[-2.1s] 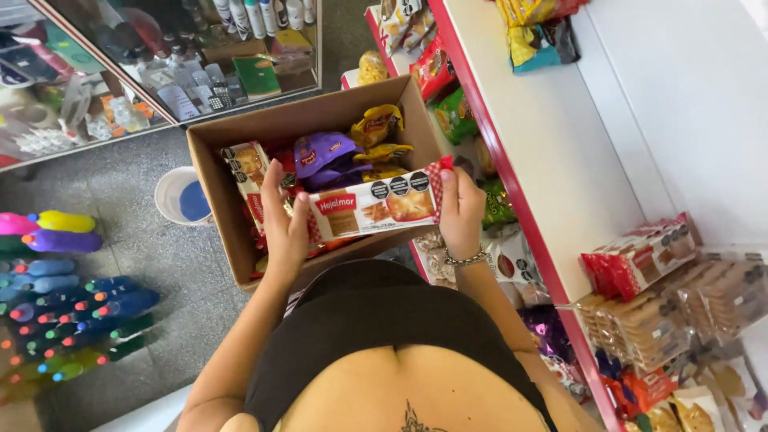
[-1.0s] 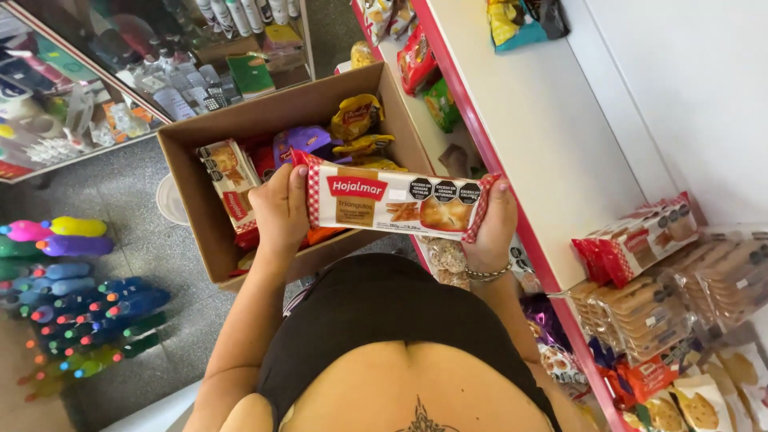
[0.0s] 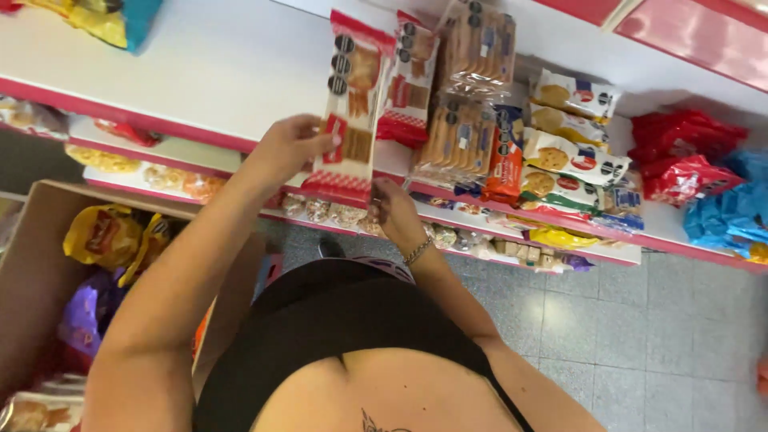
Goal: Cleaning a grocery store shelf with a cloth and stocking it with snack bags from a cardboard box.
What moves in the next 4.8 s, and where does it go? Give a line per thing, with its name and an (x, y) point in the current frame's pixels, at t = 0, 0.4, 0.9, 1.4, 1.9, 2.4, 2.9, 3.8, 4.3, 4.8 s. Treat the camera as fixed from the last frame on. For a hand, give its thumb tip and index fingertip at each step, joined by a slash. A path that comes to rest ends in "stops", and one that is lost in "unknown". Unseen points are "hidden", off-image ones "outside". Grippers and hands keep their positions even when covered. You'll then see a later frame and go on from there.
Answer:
red and white Hojalmar biscuit pack: (352, 108) (418, 75) (409, 81) (408, 72) stops
red and white Hojalmar biscuit pack: (42, 412) (42, 412) (42, 412) (42, 412) (54, 416) (62, 393) (112, 380) (131, 362) (161, 335) (156, 321)
left hand: (341, 143)/(335, 130) (413, 83)/(398, 79) (400, 70)/(390, 68) (312, 142)/(318, 126) (106, 384)/outside (122, 411)/(19, 420) (141, 412)/(93, 397) (129, 405)/(122, 383) outside (77, 419)/(78, 411)
right hand: (377, 181)/(372, 186) (402, 176)/(393, 178) (379, 180)/(370, 183) (342, 191)/(333, 196) (241, 260)/(241, 267) (115, 306)/(117, 298) (93, 315)/(88, 309) (154, 241)/(162, 250) (156, 221)/(176, 240) (197, 230)/(209, 210)

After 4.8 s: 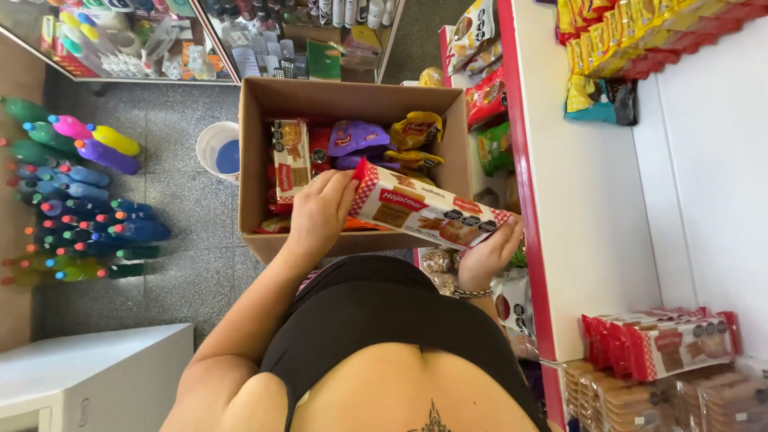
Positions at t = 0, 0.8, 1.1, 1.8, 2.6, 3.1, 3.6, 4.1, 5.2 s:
red and white Hojalmar biscuit pack: (430, 209) (414, 229) (440, 239) (626, 277) (711, 336) (704, 329) (645, 318) (699, 341) (699, 341)
red and white Hojalmar biscuit pack: (290, 160) (290, 160) (290, 160) (290, 160) (290, 160) (290, 160) (281, 135) (285, 141) (411, 201)
left hand: (355, 180)/(356, 177) (324, 182)/(324, 209) (372, 207)/(386, 189) (504, 295)/(539, 249) (422, 243)/(430, 239) (414, 245)/(422, 242) (310, 167)/(295, 154) (305, 159)/(268, 116) (386, 219)/(429, 183)
right hand: (512, 219)/(515, 218) (482, 236)/(516, 210) (525, 213)/(496, 231) (584, 285)/(591, 282) (688, 319)/(731, 357) (687, 319)/(699, 345) (660, 315)/(658, 328) (539, 238)/(547, 228) (473, 194)/(477, 179)

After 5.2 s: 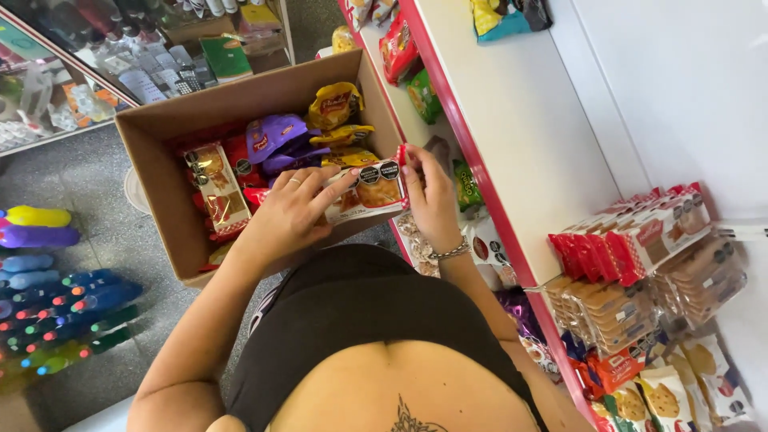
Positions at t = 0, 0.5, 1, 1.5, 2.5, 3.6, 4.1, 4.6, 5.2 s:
red and white Hojalmar biscuit pack: (348, 194) (354, 203) (378, 199) (373, 202) (357, 221) (489, 187) (720, 244) (694, 222) (682, 230)
left hand: (328, 222)/(354, 174) (338, 235)/(354, 178) (282, 179)/(305, 175) (275, 171)/(301, 173) (258, 210)/(262, 213) (431, 212)/(432, 179) (426, 240)/(435, 232) (378, 215)/(386, 208) (333, 194)/(340, 190)
right hand: (405, 167)/(405, 149) (404, 183)/(402, 188) (473, 169)/(449, 169) (472, 192)/(455, 187) (463, 186)/(444, 202) (516, 218)/(496, 195) (730, 253)/(721, 247) (694, 237)/(677, 247) (722, 242)/(749, 232)

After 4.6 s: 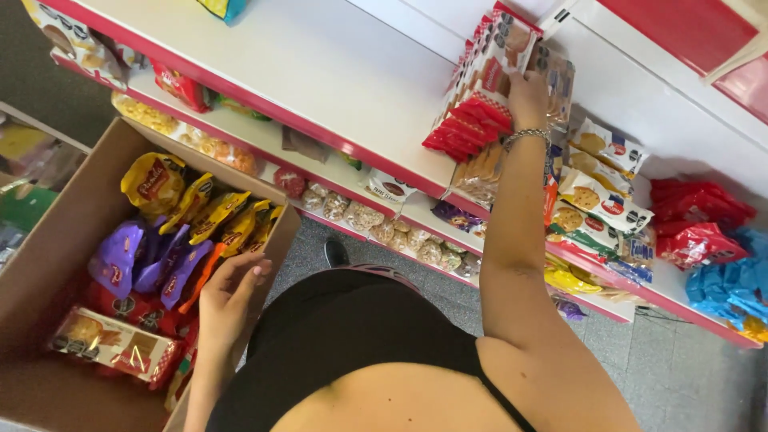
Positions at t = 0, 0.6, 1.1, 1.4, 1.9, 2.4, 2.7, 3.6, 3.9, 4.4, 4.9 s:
red and white Hojalmar biscuit pack: (116, 346) (116, 346) (96, 342) (88, 335) (220, 281) (232, 274) (242, 259) (259, 265) (262, 258) (239, 269) (251, 275)
left hand: (259, 269)/(263, 255) (208, 281)/(213, 271) (131, 320)/(64, 361) (123, 330)/(32, 353) (239, 309)/(201, 266) (247, 307)/(208, 263) (135, 317)/(149, 282) (141, 311)/(166, 291) (153, 306)/(168, 294) (105, 324)/(134, 313) (113, 328)/(133, 324)
right hand: (516, 72)/(510, 90) (527, 71)/(538, 48) (413, 142)/(407, 129) (346, 175)/(332, 167) (242, 221)/(217, 218) (260, 201)/(273, 221) (294, 184)/(289, 206) (323, 182)/(321, 209) (335, 191)/(331, 215) (309, 192)/(311, 219) (319, 183)/(323, 208)

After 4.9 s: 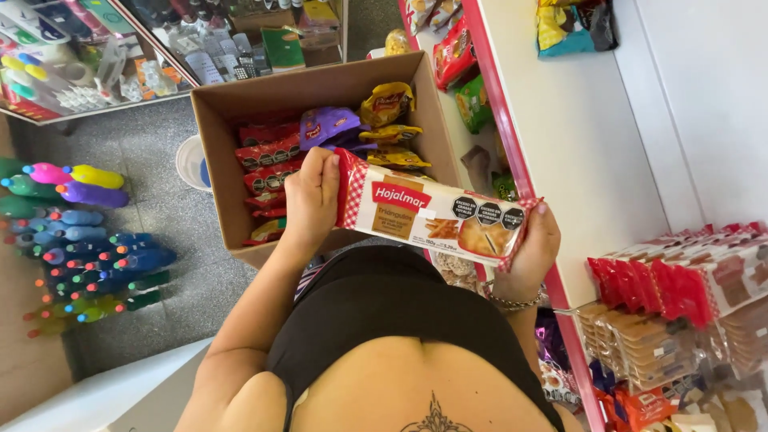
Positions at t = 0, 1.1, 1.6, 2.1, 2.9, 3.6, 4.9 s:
red and white Hojalmar biscuit pack: (432, 214) (499, 181) outside outside (763, 260) (763, 260) (691, 254)
left hand: (333, 158)/(338, 168) (456, 225)/(464, 183) (454, 234)/(467, 225) (413, 206)/(423, 202) (346, 178)/(351, 176) (371, 186)/(379, 180) outside
right hand: (540, 205)/(523, 223) (503, 209)/(509, 195) outside outside/(757, 279) (675, 210)/(704, 205) (734, 248)/outside (729, 277)/(723, 264)

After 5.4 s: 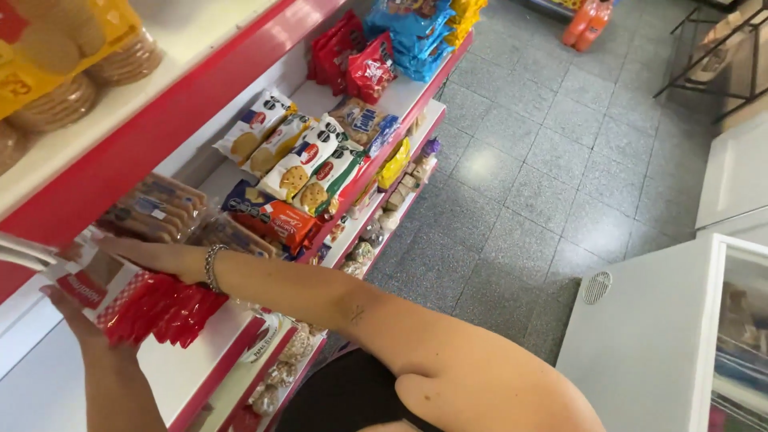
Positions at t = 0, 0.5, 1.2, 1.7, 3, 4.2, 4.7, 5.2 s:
red and white Hojalmar biscuit pack: (102, 286) (84, 293) (39, 353) stops
left hand: (62, 284)/(112, 225) (46, 352)/(65, 312) outside outside outside outside outside outside
right hand: (95, 242)/(99, 241) (106, 292)/(92, 248) outside outside outside outside outside outside

